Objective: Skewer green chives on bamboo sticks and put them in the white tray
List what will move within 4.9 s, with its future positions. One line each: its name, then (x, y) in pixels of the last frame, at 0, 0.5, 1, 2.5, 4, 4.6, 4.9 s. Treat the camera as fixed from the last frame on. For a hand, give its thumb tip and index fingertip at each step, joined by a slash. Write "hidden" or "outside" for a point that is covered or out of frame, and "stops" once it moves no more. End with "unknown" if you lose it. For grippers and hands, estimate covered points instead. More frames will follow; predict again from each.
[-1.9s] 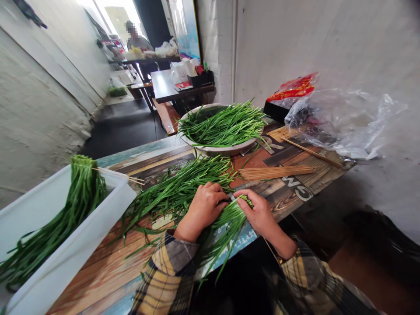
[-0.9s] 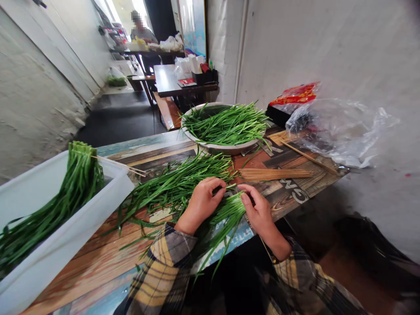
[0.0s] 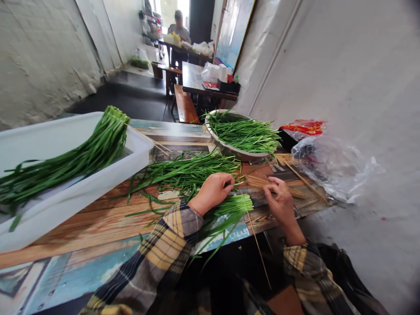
single green chive stalk: (236, 184) (237, 185) (242, 189) (244, 193) hidden hidden hidden
left hand: (231, 186)/(234, 188) (233, 185)/(236, 188) (238, 190)/(241, 193) (241, 192)/(241, 196) (241, 190)/(241, 195) (242, 191)/(244, 196) (242, 193)/(244, 198)
right hand: (267, 189)/(264, 188) (244, 201)/(243, 193) (247, 199)/(244, 194) (247, 200)/(243, 195) (247, 201)/(242, 194) (247, 200)/(245, 190) (247, 201)/(246, 192)

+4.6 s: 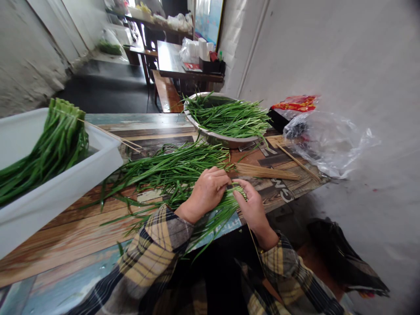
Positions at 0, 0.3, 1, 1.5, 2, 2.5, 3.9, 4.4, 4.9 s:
left hand: (228, 183)/(231, 188) (228, 185)/(231, 190) (211, 167)/(217, 168) (215, 173)/(214, 177) (225, 182)/(228, 185) (225, 183)/(229, 186) (228, 186)/(232, 191) (214, 172)/(219, 173) (210, 173)/(209, 178)

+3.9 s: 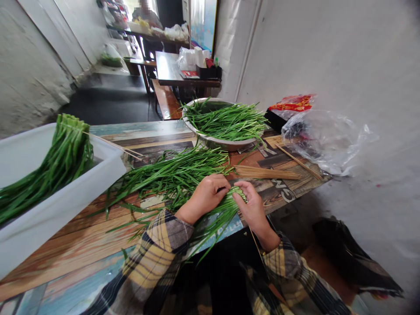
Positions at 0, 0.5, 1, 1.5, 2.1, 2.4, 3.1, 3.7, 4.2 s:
left hand: (228, 189)/(232, 194) (214, 176)/(219, 177) (210, 177)/(209, 182) (224, 184)/(226, 185) (227, 184)/(231, 187) (227, 185)/(231, 187) (226, 185)/(231, 189) (227, 186)/(231, 191) (218, 176)/(224, 176)

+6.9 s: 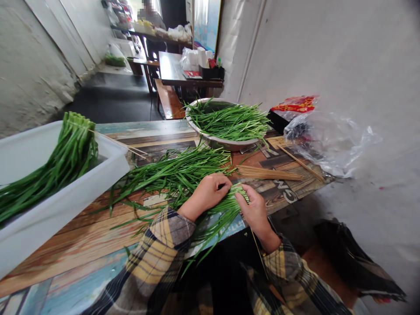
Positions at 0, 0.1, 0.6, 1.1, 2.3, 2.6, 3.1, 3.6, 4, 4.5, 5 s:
left hand: (228, 186)/(232, 191) (228, 187)/(232, 192) (231, 187)/(234, 189) (230, 183)/(228, 189) (230, 182)/(223, 190) (232, 185)/(219, 193) (232, 186)/(224, 193) (230, 184)/(226, 189) (230, 189)/(229, 186) (220, 173)/(220, 173) (218, 172)/(219, 174)
right hand: (238, 193)/(236, 186) (237, 194)/(238, 181) (239, 192)/(237, 183) (255, 186)/(240, 182) (240, 198)/(234, 204) (240, 197)/(236, 205) (239, 198)/(234, 206) (248, 188)/(241, 190) (234, 183)/(231, 188) (236, 185)/(233, 189) (240, 189)/(237, 196)

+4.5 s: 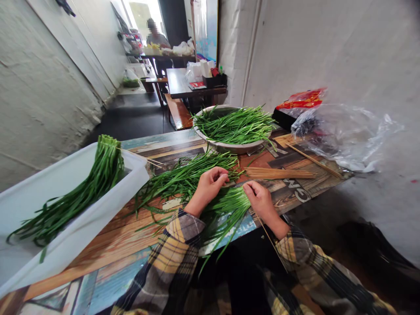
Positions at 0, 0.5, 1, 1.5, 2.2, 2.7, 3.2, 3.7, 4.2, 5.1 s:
bamboo skewer of green chives: (233, 204) (235, 207) (236, 213) (238, 209) (238, 211) (239, 210) (240, 210) (238, 209) stops
single green chive stalk: (230, 178) (228, 181) (235, 189) (242, 186) (243, 187) (244, 187) (244, 188) (244, 187) hidden hidden
left hand: (227, 176)/(228, 176) (226, 175)/(227, 177) (233, 193)/(234, 190) (237, 187)/(240, 187) (239, 188)/(243, 191) (240, 188)/(244, 191) (241, 190)/(244, 193) (239, 188)/(242, 192) (238, 188)/(243, 191) (232, 184)/(234, 184)
right hand: (244, 186)/(242, 190) (248, 190)/(246, 197) (249, 202)/(245, 206) (248, 193)/(244, 194) (249, 192)/(243, 191) (249, 192)/(243, 190) (249, 192)/(243, 191) (249, 192)/(245, 185) (248, 193)/(247, 190) (248, 192)/(246, 189)

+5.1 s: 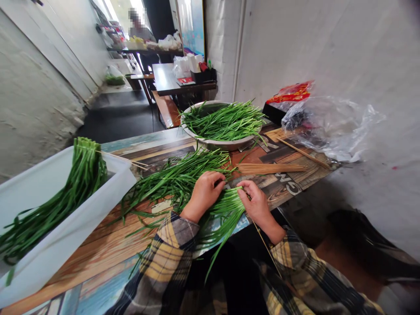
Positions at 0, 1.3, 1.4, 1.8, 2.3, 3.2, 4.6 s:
single green chive stalk: hidden hidden hidden (220, 177) (233, 181) (234, 184) (236, 186)
left hand: (223, 182)/(225, 182) (216, 177)/(217, 177) (219, 176)/(217, 180) (217, 179)/(216, 181) (228, 185)/(234, 185) (229, 186)/(234, 188) (233, 188)/(237, 187)

